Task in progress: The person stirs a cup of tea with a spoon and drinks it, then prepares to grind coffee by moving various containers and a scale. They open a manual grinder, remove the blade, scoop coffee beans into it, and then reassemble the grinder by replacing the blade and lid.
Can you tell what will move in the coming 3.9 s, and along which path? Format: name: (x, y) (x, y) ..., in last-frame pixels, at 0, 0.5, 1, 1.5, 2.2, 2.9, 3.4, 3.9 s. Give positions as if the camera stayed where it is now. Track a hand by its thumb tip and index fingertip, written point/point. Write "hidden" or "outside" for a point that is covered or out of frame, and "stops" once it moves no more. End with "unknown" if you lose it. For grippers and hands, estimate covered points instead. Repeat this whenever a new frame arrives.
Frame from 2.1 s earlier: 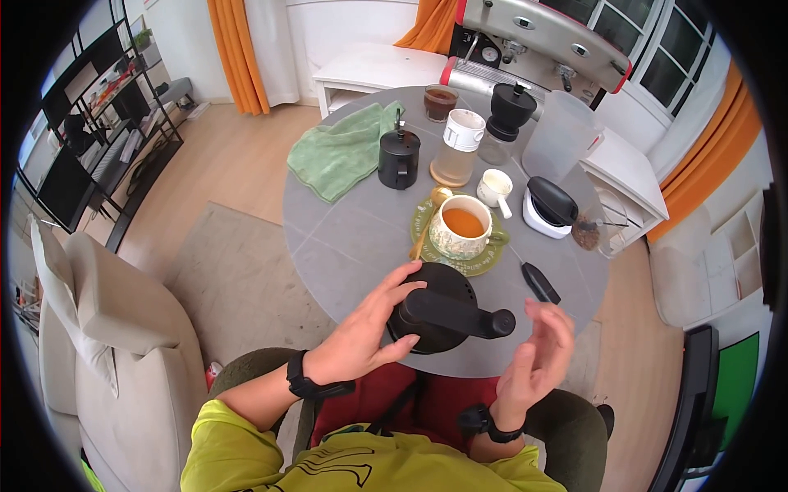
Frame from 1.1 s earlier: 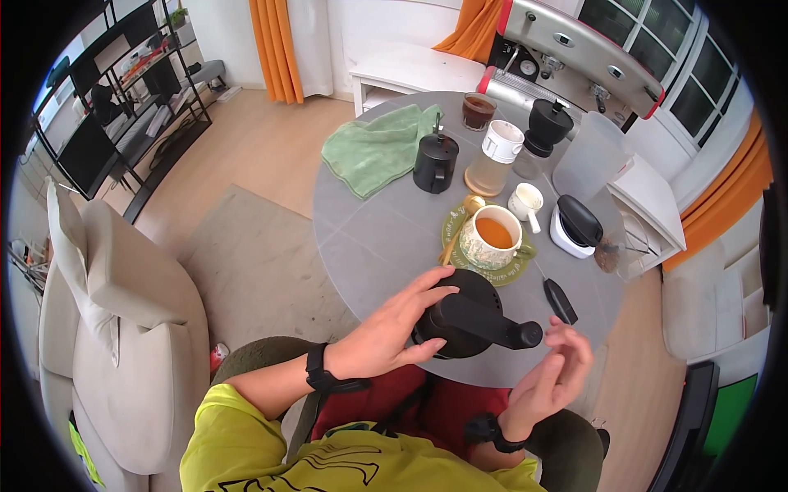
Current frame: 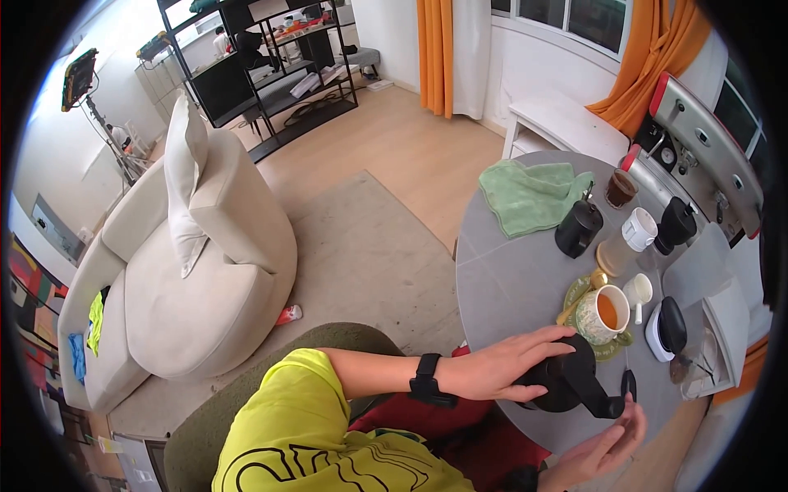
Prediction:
right hand: (621, 422)/(639, 398) (621, 429)/(641, 402) (610, 428)/(629, 400) (614, 436)/(638, 408) (617, 435)/(643, 409) (609, 426)/(632, 400) (618, 432)/(643, 408) (620, 434)/(649, 409)

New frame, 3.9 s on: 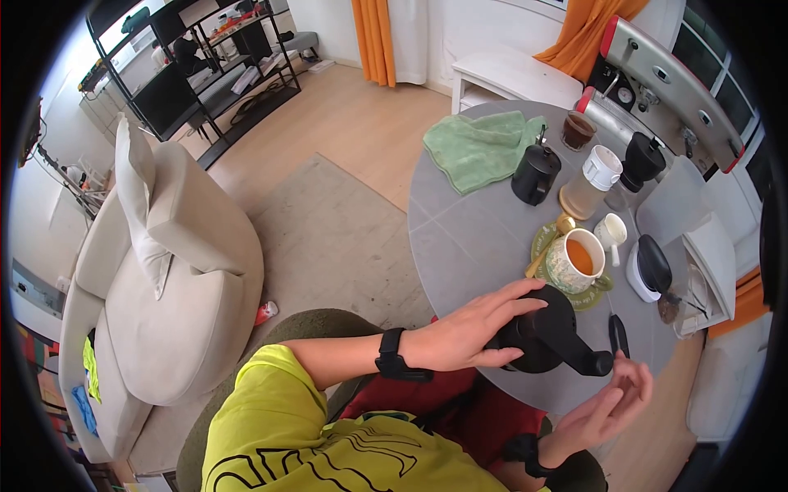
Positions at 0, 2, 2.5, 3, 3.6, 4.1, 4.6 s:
right hand: (614, 390)/(643, 359) (613, 387)/(639, 359) (601, 379)/(622, 350) (595, 383)/(614, 349) (614, 388)/(637, 356) (599, 378)/(623, 345) (595, 374)/(615, 343)

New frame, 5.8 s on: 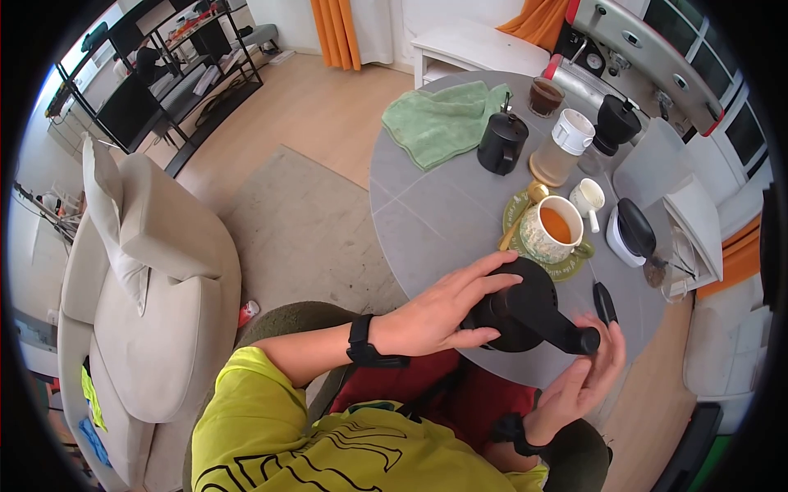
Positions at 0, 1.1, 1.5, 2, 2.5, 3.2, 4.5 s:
left hand: (491, 336)/(515, 278) (493, 311)/(505, 246) (452, 87)/(441, 71) (486, 192)/(495, 181) (493, 346)/(530, 275) (493, 344)/(529, 282) (496, 344)/(530, 282)
right hand: (583, 359)/(609, 320) (563, 355)/(599, 306) (556, 362)/(595, 309) (560, 346)/(585, 302) (594, 367)/(620, 335) (585, 376)/(620, 338) (595, 359)/(615, 329)

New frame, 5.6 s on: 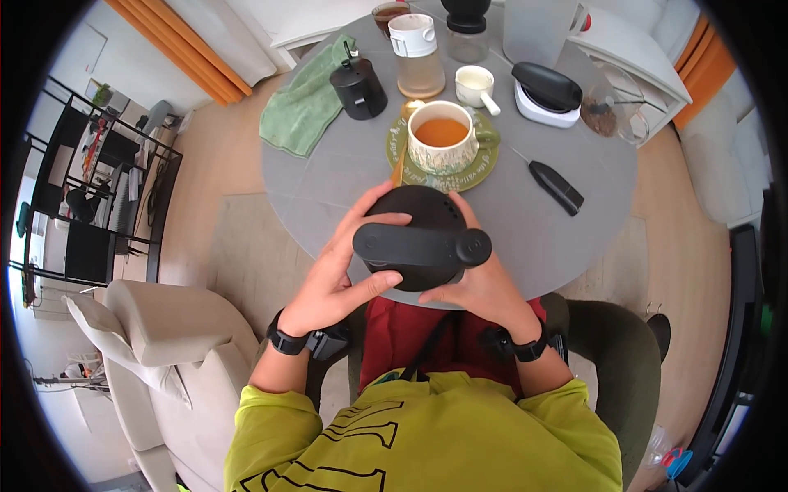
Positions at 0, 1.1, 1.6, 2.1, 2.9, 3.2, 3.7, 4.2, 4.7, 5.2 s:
dark translucent grinder bowl: (421, 263) (422, 267) (421, 274) (422, 268) (421, 279) (421, 279) (421, 279) (421, 279) (425, 271) (426, 271)
right hand: (419, 300)/(453, 195) (420, 293)/(450, 197) (413, 297)/(460, 202) (413, 292)/(455, 204) (437, 295)/(498, 184) (508, 303)/(535, 238) (486, 295)/(509, 240) (506, 267)/(536, 208) (409, 296)/(458, 201) (411, 294)/(458, 202)

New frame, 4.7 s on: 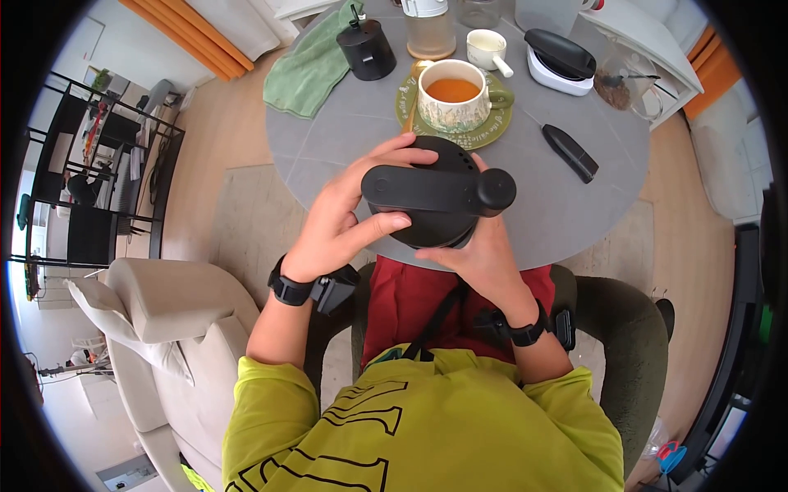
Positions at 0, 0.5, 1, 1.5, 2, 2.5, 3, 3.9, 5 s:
black grinder lid with crank handle: (430, 191) (433, 192) (280, 93) (319, 109) stops
dark translucent grinder bowl: (436, 228) (437, 228) (426, 198) (426, 197) (426, 197) (420, 196) (415, 196) hidden (427, 197)
curved metal grinder blade with black shaft: hidden hidden (430, 202) (430, 202) (430, 202) (430, 202) (430, 202) (430, 202) (335, 128)
left hand: (414, 228)/(420, 174) (418, 227)/(415, 180) (259, 102)/(248, 83) (317, 111)/(308, 104) (313, 145)/(274, 106) (419, 257)/(378, 138) (410, 253)/(389, 146) (317, 115)/(291, 88) (308, 127)/(302, 115)

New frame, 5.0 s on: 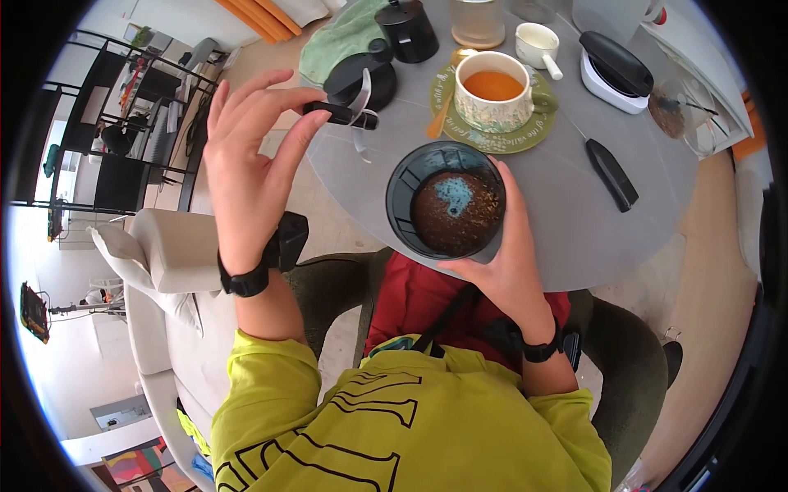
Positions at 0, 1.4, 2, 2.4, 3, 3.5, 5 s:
dark translucent grinder bowl: (446, 202) (414, 231) (421, 215) (416, 211) (409, 216) (407, 228) (403, 218)
curved metal grinder blade with black shaft: (353, 117) (357, 136) stops
left hand: (321, 115)/(314, 103) (382, 269)/(375, 167) (376, 285)/(370, 169) (392, 260)/(357, 161) (387, 260)/(351, 160) (386, 285)/(367, 187) (382, 263)/(358, 171)
right hand: (440, 262)/(499, 162) (415, 287)/(461, 167) (401, 288)/(472, 148) (391, 273)/(482, 161) (384, 281)/(469, 162) (392, 276)/(465, 176) (395, 274)/(469, 172)

